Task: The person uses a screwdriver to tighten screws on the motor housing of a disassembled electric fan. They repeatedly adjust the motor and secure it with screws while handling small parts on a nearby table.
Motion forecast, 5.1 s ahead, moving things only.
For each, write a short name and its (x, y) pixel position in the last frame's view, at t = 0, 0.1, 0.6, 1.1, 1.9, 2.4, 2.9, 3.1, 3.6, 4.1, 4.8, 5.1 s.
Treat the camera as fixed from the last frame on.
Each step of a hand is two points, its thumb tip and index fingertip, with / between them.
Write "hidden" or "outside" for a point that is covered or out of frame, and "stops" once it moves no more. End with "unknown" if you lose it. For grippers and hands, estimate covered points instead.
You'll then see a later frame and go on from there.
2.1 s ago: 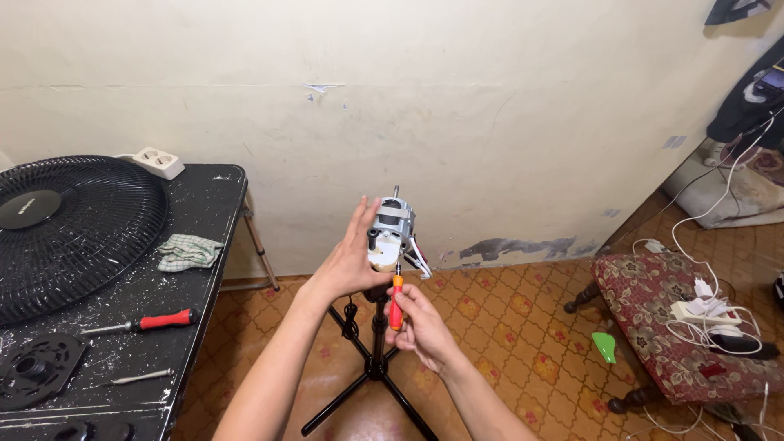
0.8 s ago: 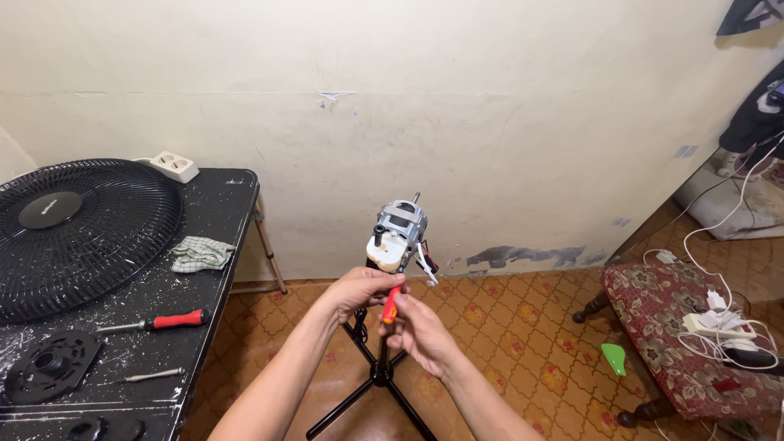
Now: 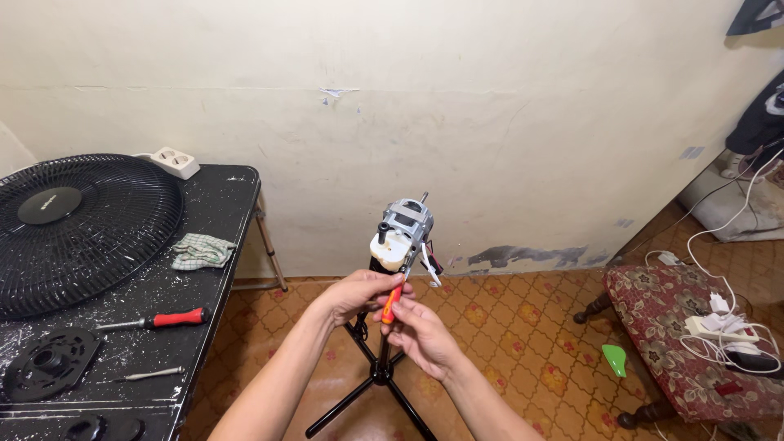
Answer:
red and yellow screwdriver: (394, 295) (394, 296) (394, 295) (398, 293) (403, 293) (401, 288) (400, 284) (399, 286) (418, 298) (449, 274) (436, 272) (434, 273)
fan motor on black pedestal stand: (402, 232) (401, 231) (402, 230) (401, 230) (402, 228) (404, 227) (404, 226) (405, 227) (409, 230) (422, 231) (417, 232) (412, 234)
left hand: (398, 278)/(406, 294) (398, 280)/(406, 295) (404, 275)/(409, 290) (404, 271)/(414, 286) (406, 267)/(415, 284) (403, 265)/(410, 285) (396, 260)/(408, 277) (400, 267)/(410, 277) (394, 273)/(396, 197) (428, 280)/(432, 210) (426, 281)/(420, 204) (414, 280)/(425, 213)
right hand: (398, 304)/(384, 304) (401, 304)/(386, 303) (407, 297)/(390, 298) (409, 295)/(390, 297) (404, 296)/(396, 302) (406, 296)/(401, 301) (401, 299)/(398, 301) (400, 302)/(396, 299) (417, 296)/(414, 295) (449, 282)/(454, 270) (435, 280)/(440, 263) (436, 274)/(433, 265)

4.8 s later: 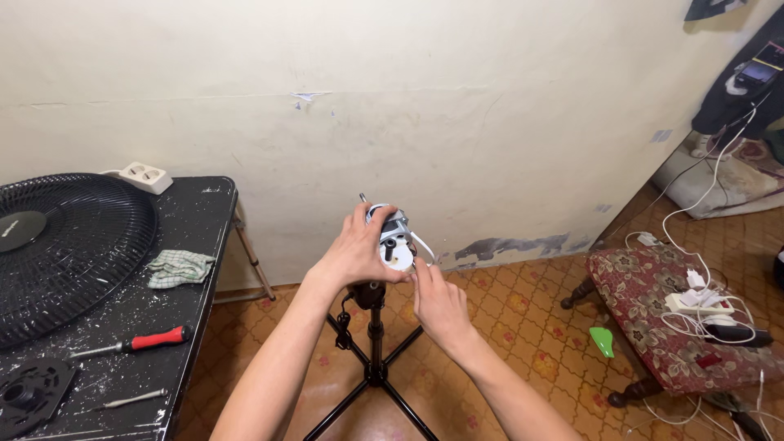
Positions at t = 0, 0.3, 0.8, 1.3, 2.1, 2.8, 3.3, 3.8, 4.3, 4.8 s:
red and yellow screwdriver: (414, 272) (413, 273) (416, 288) (398, 317) (198, 347) (105, 383) (126, 377) (118, 394) stops
fan motor on black pedestal stand: (390, 234) (384, 236) (376, 234) (360, 242) (345, 246) (342, 247) (353, 241) (365, 238) (372, 240) (379, 237)
left hand: (404, 283)/(392, 205) (391, 283)/(398, 214) (382, 280)/(377, 212) (362, 286)/(317, 234) (226, 331)/(180, 297) (116, 375)/(72, 376) (122, 370)/(79, 381) (131, 350)/(105, 340) (376, 299)/(355, 271) (402, 287)/(396, 268)
right hand: (414, 281)/(418, 263) (414, 274)/(411, 265) (418, 291)/(415, 290) (403, 295)/(396, 296) (305, 299)/(296, 284) (339, 255)/(334, 228) (360, 247)/(350, 222) (374, 246)/(373, 206) (384, 248)/(377, 212) (389, 244)/(378, 210)

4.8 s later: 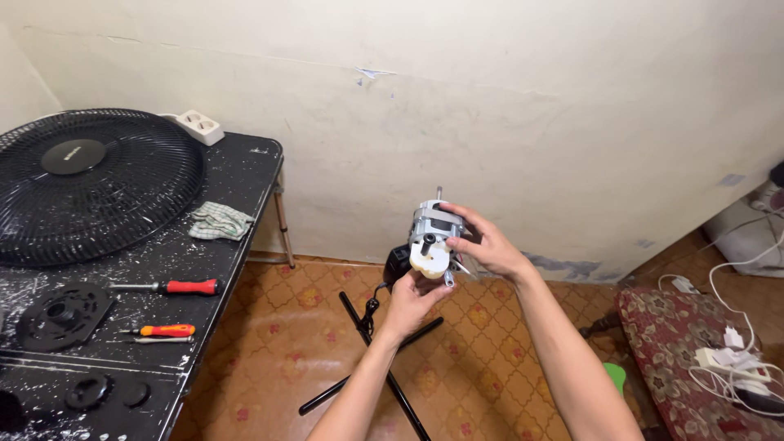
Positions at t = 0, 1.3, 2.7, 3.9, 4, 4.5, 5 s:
fan motor on black pedestal stand: (435, 234) (446, 235) (450, 241) (450, 242) (450, 243) (452, 235) (439, 235)
left hand: (447, 289)/(443, 268) (466, 292)/(408, 242) (448, 290)/(420, 232) (447, 292)/(421, 236) (446, 291)/(420, 236) (453, 286)/(421, 227) (427, 274)/(423, 235)
right hand: (448, 244)/(441, 207) (463, 244)/(458, 205) (460, 286)/(452, 275) (491, 290)/(489, 276) (491, 296)/(487, 285) (477, 295)/(484, 290) (457, 297)/(458, 282)

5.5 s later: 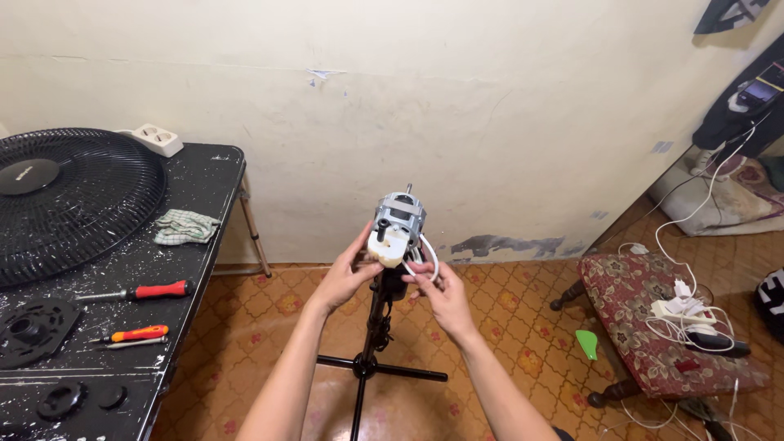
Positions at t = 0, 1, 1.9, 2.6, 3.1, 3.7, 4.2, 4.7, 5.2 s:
small silver screw: hidden hidden hidden hidden hidden hidden hidden (366, 276) (426, 287)
left hand: (380, 268)/(369, 223) (385, 260)/(394, 247) (395, 266)/(383, 250) (276, 280)/(274, 277) outside outside (97, 378)/(100, 368) (357, 274)/(363, 276) (373, 244)/(431, 223)
right hand: (419, 275)/(415, 264) (421, 292)/(413, 277) (431, 283)/(433, 263) (370, 290)/(367, 279) (206, 328)/(190, 320) (182, 344)/(161, 337) (198, 333)/(182, 324) (367, 283)/(363, 265) (435, 298)/(432, 279)

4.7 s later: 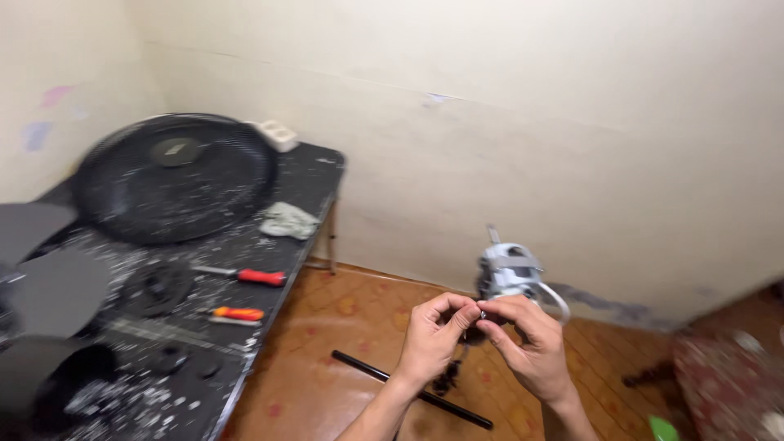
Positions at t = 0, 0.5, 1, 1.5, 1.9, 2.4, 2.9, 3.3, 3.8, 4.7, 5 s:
fan motor on black pedestal stand: (512, 274) (512, 274) (512, 274) (512, 274) (512, 274) (497, 278) (496, 276) (494, 276) (514, 275) (508, 283) (504, 283)
small silver screw: (483, 315) (542, 344) (554, 328) (572, 332) (590, 341) (542, 336) (537, 342) (529, 352) hidden hidden hidden
left hand: (473, 311)/(476, 313) (495, 285)/(564, 282) (494, 272)/(569, 253) (525, 271)/(593, 258) (551, 328)/(570, 316) (511, 337)/(513, 331) (505, 333)/(510, 326) (457, 305)/(470, 308) (487, 290)/(488, 297) (496, 327)/(485, 310) (501, 340)/(491, 330)
right hand: (484, 323)/(485, 305) (546, 357)/(547, 336) (609, 343)/(596, 322) (580, 347)/(579, 328) (592, 350)/(592, 338) (545, 344)/(545, 337) (541, 349)/(539, 338) (531, 357)/(528, 346) (514, 344)/(511, 337) (532, 347)/(522, 346) (515, 343)/(511, 350)

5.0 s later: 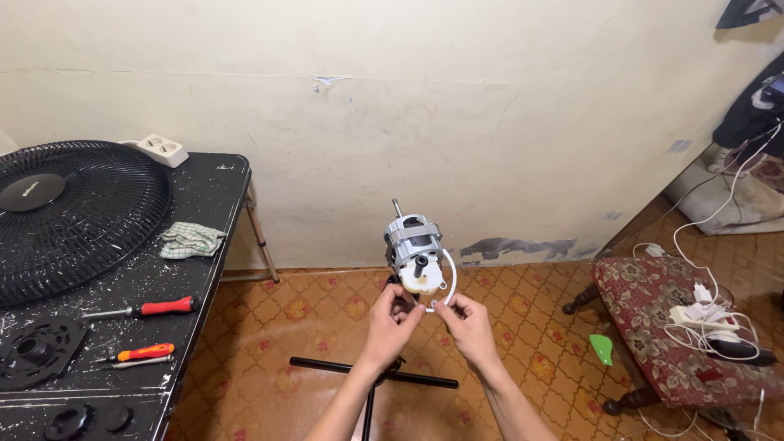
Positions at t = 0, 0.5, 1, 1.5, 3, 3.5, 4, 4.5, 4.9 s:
fan motor on black pedestal stand: (415, 250) (414, 247) (411, 246) (409, 247) (399, 246) stops
left hand: (422, 307)/(411, 300) (433, 315)/(436, 297) (423, 311)/(431, 296) (426, 309)/(429, 296) (415, 305)/(416, 292) (411, 308)/(416, 291) (415, 312)/(400, 304) (414, 296)/(412, 284) (410, 293)/(409, 283)
right hand: (438, 305)/(435, 312) (447, 307)/(440, 312) (443, 295)/(437, 288) (443, 288)/(438, 278) (429, 287)/(420, 292) (430, 289)/(422, 290) (425, 291)/(422, 277) (426, 292)/(421, 286) (430, 288)/(424, 285)

